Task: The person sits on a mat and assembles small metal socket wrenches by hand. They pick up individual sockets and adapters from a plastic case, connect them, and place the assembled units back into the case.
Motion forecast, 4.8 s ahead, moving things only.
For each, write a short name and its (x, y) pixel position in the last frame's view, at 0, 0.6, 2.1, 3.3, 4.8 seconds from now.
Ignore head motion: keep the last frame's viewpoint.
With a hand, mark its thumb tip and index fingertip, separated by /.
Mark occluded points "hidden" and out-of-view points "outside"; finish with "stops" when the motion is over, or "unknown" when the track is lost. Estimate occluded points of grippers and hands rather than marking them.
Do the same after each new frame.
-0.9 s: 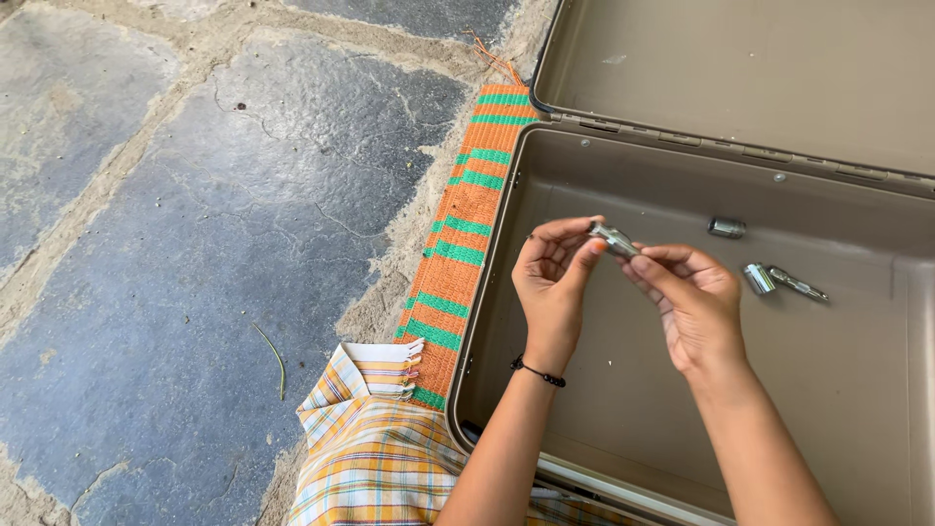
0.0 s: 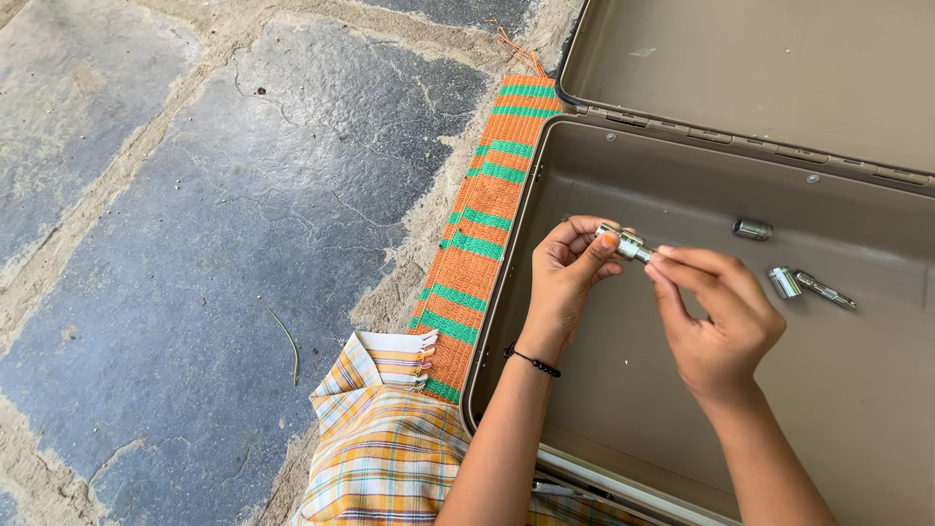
left hand: (610, 233)/(614, 229) (600, 228)/(612, 231) (621, 239)/(612, 234) (598, 235)/(613, 241) (649, 262)/(645, 239)

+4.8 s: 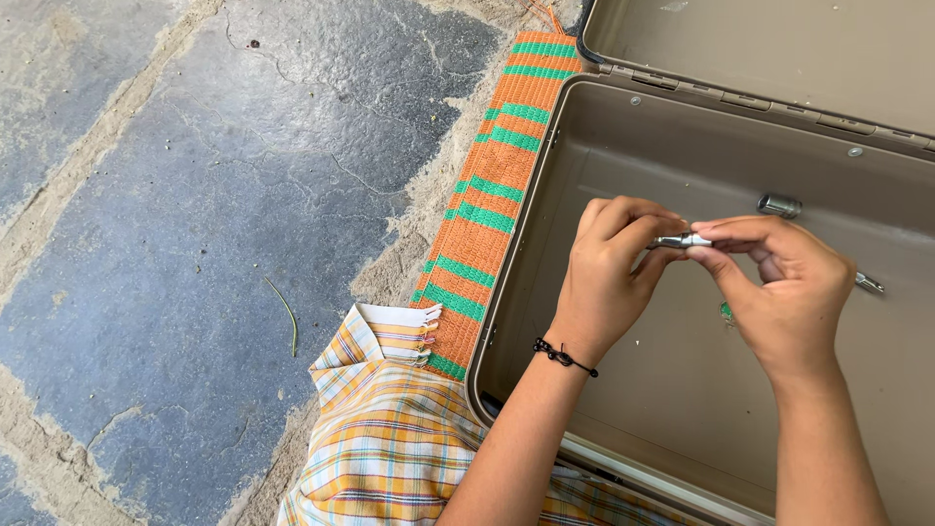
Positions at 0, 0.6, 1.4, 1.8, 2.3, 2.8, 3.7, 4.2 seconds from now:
stepped chrome socket: hidden hidden hidden hidden (626, 249) (649, 256) (764, 359) (870, 479)
slim metal socket adapter: (681, 241) (680, 244) (668, 246) (667, 253) (699, 239) (709, 254) (844, 402) outside
left hand: (680, 250)/(680, 225) (685, 256)/(683, 228) (686, 264)/(677, 233) (687, 265)/(679, 231) (588, 223)/(646, 217) (577, 226)/(665, 222) (704, 305)/(791, 326) (799, 391)/(898, 440)
right hand: (697, 246)/(707, 234) (699, 248)/(714, 232) (704, 250)/(711, 239) (703, 251)/(711, 237) (718, 246)/(709, 223) (729, 265)/(718, 239) (848, 427)/(862, 388) outside

